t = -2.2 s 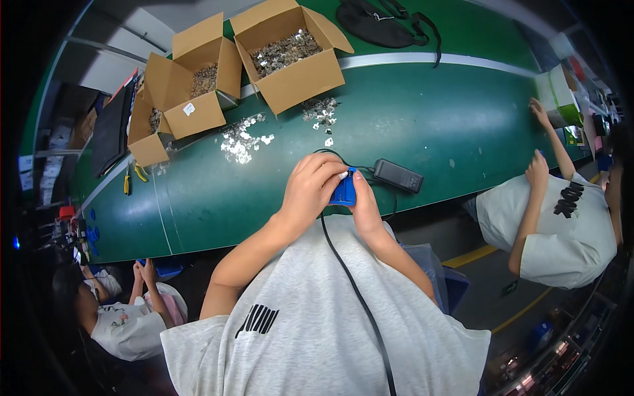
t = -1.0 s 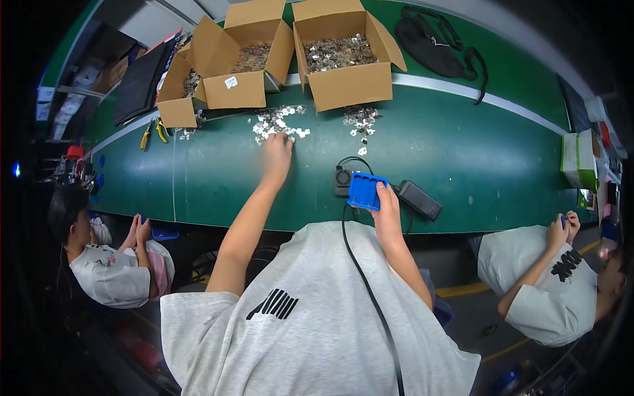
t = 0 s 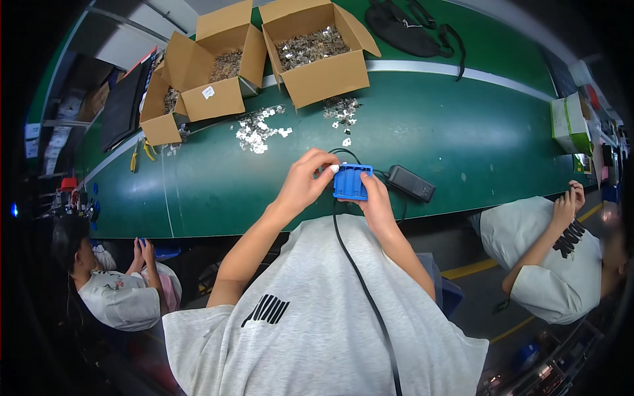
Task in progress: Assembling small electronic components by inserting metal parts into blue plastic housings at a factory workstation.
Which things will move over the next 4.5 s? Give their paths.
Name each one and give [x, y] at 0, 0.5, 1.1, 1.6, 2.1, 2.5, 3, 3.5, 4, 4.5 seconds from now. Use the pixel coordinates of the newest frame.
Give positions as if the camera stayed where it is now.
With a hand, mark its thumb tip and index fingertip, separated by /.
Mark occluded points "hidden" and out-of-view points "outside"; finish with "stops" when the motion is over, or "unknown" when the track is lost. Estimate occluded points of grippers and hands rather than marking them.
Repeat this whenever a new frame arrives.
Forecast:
blue plastic battery housing: [352, 182] [352, 182] [352, 182] [355, 190] [357, 188] [350, 191] [349, 201] [350, 192] [347, 190] [341, 194]
left hand: [335, 168]/[336, 163] [335, 169]/[337, 163] [336, 165]/[345, 162] [337, 175]/[350, 173] [339, 184]/[342, 177] [330, 186]/[338, 179] [335, 195]/[348, 176] [330, 185]/[336, 178] [328, 182]/[337, 174] [328, 177]/[332, 163]
right hand: [367, 171]/[352, 170] [368, 172]/[352, 170] [364, 177]/[354, 171] [355, 197]/[361, 178] [355, 198]/[366, 183] [357, 200]/[360, 189] [347, 213]/[355, 196] [356, 202]/[359, 190] [353, 200]/[356, 186] [342, 208]/[348, 187]

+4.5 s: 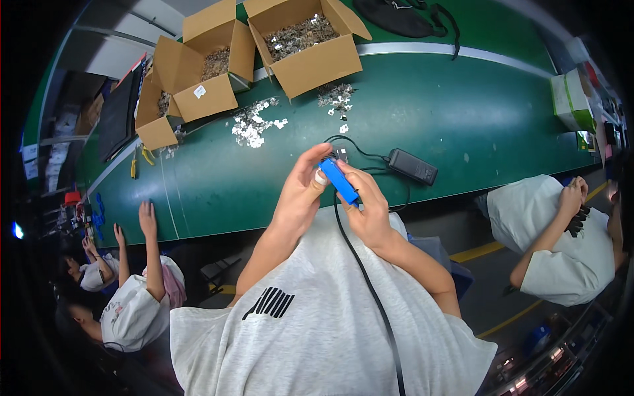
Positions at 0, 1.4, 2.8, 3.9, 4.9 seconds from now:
blue plastic battery housing: [340, 182] [233, 181] [202, 207] [227, 202] [221, 208]
left hand: [324, 165]/[328, 150] [179, 162]/[181, 164] [227, 193]/[230, 190] [226, 194]/[226, 188] [247, 186]/[242, 176]
right hand: [341, 197]/[346, 174] [286, 162]/[280, 157] [239, 174]/[241, 178] [244, 181]/[240, 191] [255, 179]/[261, 185]

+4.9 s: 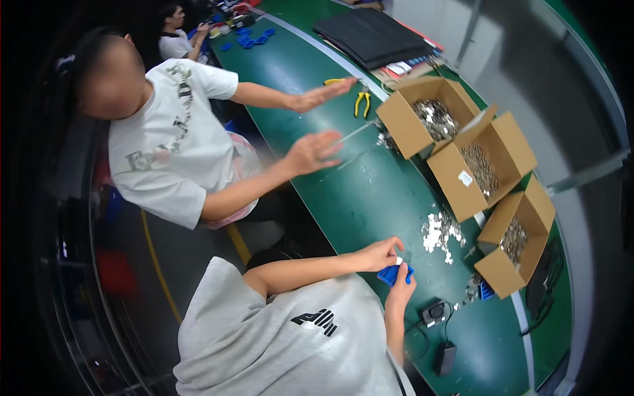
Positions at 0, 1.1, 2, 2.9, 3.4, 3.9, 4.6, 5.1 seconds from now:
blue plastic battery housing: [394, 274] [349, 134] [349, 134] hidden hidden hidden hidden hidden
blue plastic battery housing: [485, 289] [485, 289] [485, 289] [485, 289] [485, 287] [467, 351] [455, 347] [458, 336]
left hand: [398, 260]/[401, 249] [363, 237]/[367, 227] stops
right hand: [405, 264]/[397, 266] [477, 321]/[473, 315] unknown

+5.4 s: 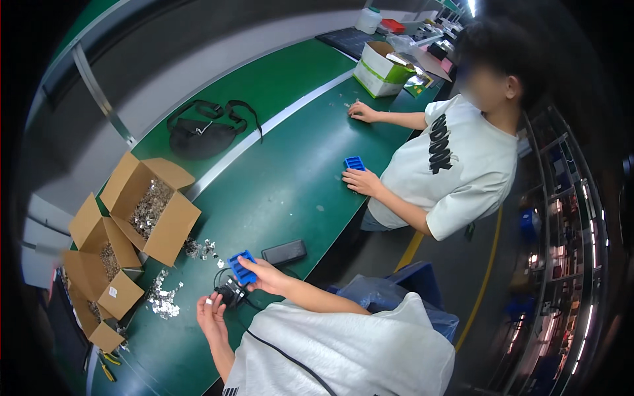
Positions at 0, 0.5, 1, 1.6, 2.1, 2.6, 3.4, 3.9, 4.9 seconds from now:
blue plastic battery housing: [244, 268] [244, 276] [243, 265] [238, 274] [240, 283] [240, 285] [240, 289] [242, 292] [259, 271]
left hand: [208, 300]/[208, 297] [213, 295]/[211, 292] [213, 281]/[212, 277] [224, 277]/[222, 271] [238, 271]/[237, 266] [239, 271]/[237, 268] [230, 280]/[228, 276] [224, 278]/[235, 277] [209, 261]/[208, 256]
right hand: [243, 256]/[236, 265] [241, 270]/[241, 273] [250, 252]/[245, 259] [248, 259]/[242, 268] [249, 269]/[244, 274] [248, 271]/[244, 275] [250, 269]/[243, 275] [248, 281]/[246, 274] [265, 260]/[262, 261]

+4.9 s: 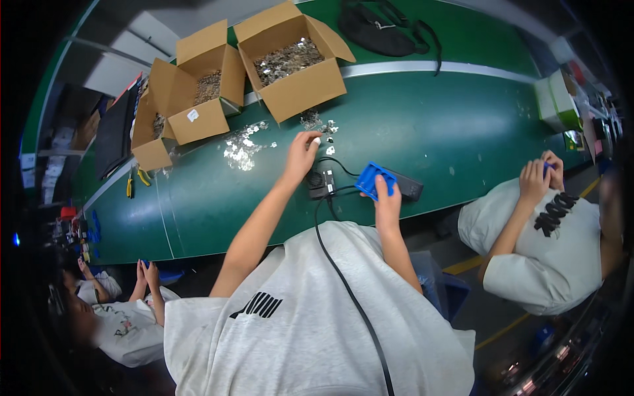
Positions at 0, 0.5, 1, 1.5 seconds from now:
blue plastic battery housing: [375, 182] [383, 184] [373, 181] [356, 174]
left hand: [322, 140]/[323, 136] [331, 149]/[333, 143] [335, 149]/[335, 144] [334, 168]/[335, 163]
right hand: [380, 176]/[375, 175] [389, 179]/[383, 175] [382, 175]/[370, 170] [366, 167]/[353, 162]

